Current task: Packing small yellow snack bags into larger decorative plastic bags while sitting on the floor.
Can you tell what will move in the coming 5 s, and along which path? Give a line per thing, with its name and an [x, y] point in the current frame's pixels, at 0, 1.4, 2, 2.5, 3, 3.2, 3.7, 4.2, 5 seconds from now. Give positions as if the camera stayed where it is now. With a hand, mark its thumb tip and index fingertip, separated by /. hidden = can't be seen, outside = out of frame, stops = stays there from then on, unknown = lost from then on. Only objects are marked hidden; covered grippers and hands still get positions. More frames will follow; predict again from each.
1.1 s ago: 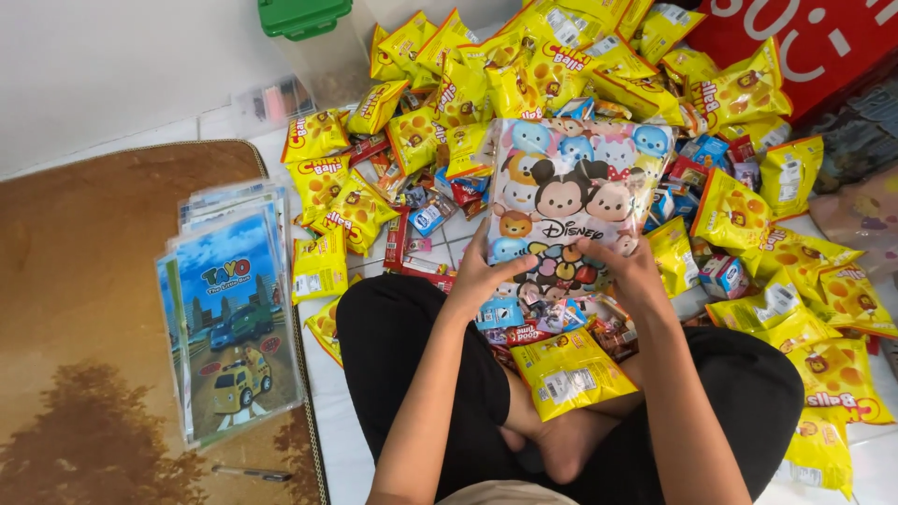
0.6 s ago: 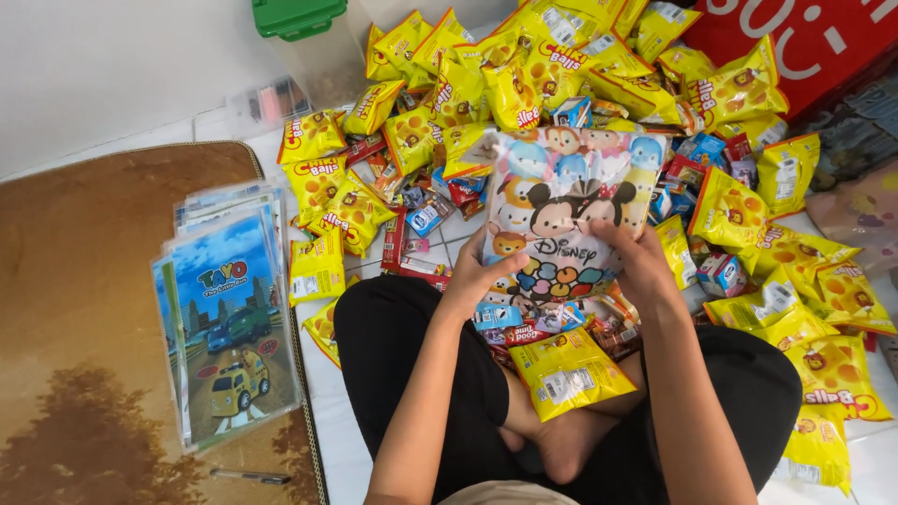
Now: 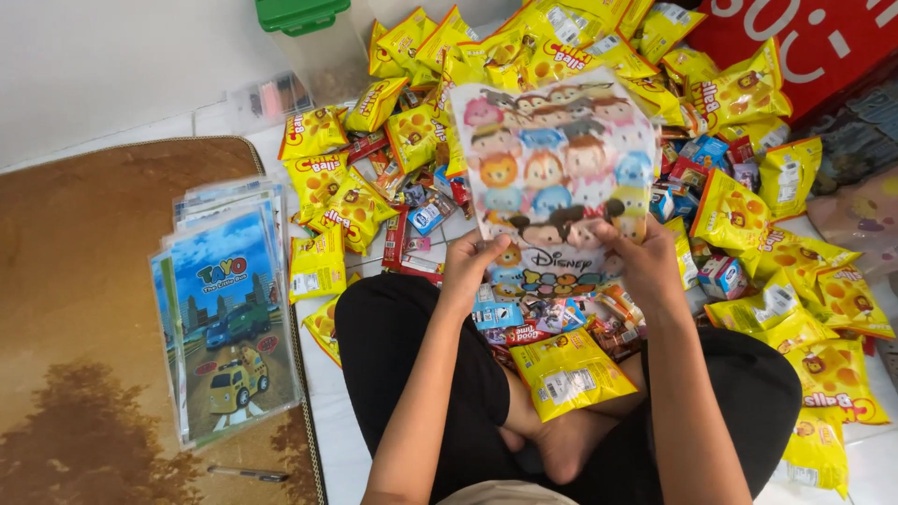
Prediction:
Disney Tsum Tsum plastic bag: [556, 185] [561, 254] [582, 226] [604, 220] [577, 231] [575, 232] [530, 258] [549, 240] [548, 243]
yellow Chiki Balls snack bag: [682, 252] [682, 252] [682, 252] [658, 256] [649, 253] [681, 256] [695, 263] [870, 85] [529, 232]
left hand: [513, 232]/[512, 231] [521, 218]/[535, 199] [519, 210]/[517, 209] [525, 221]/[537, 203] [495, 239]/[509, 200] [496, 231]/[505, 197] [479, 261]/[494, 210] [470, 244]/[491, 197] [496, 248]/[494, 189]
right hand: [588, 227]/[604, 226] [621, 225]/[648, 193] [663, 217]/[675, 147] [605, 269]/[667, 261] [627, 288]/[667, 255] [657, 285]/[704, 263] [722, 281]/[693, 246] [825, 173]/[823, 95] [614, 243]/[646, 174]

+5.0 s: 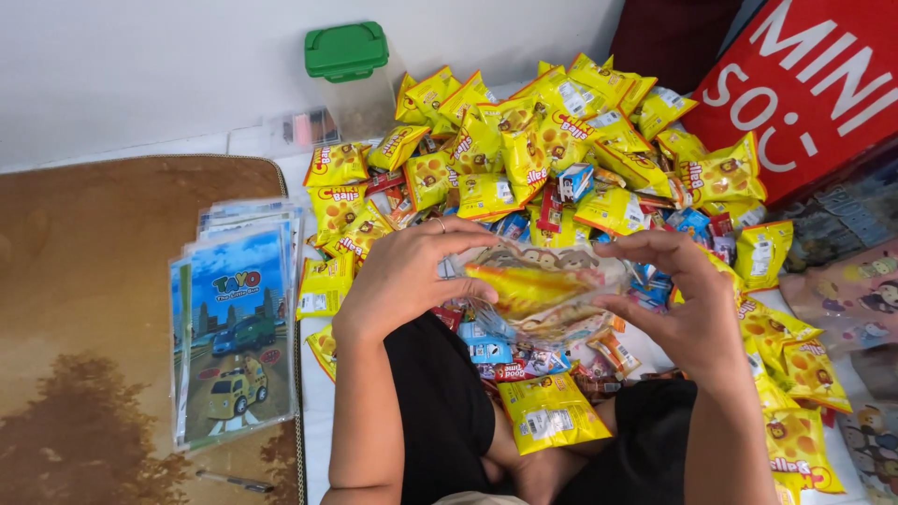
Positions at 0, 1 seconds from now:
Disney Tsum Tsum plastic bag: [540, 295] [817, 257]
left hand: [498, 294]/[500, 244] [392, 327]/[382, 299]
right hand: [594, 300]/[623, 249] [865, 313]/[867, 305]

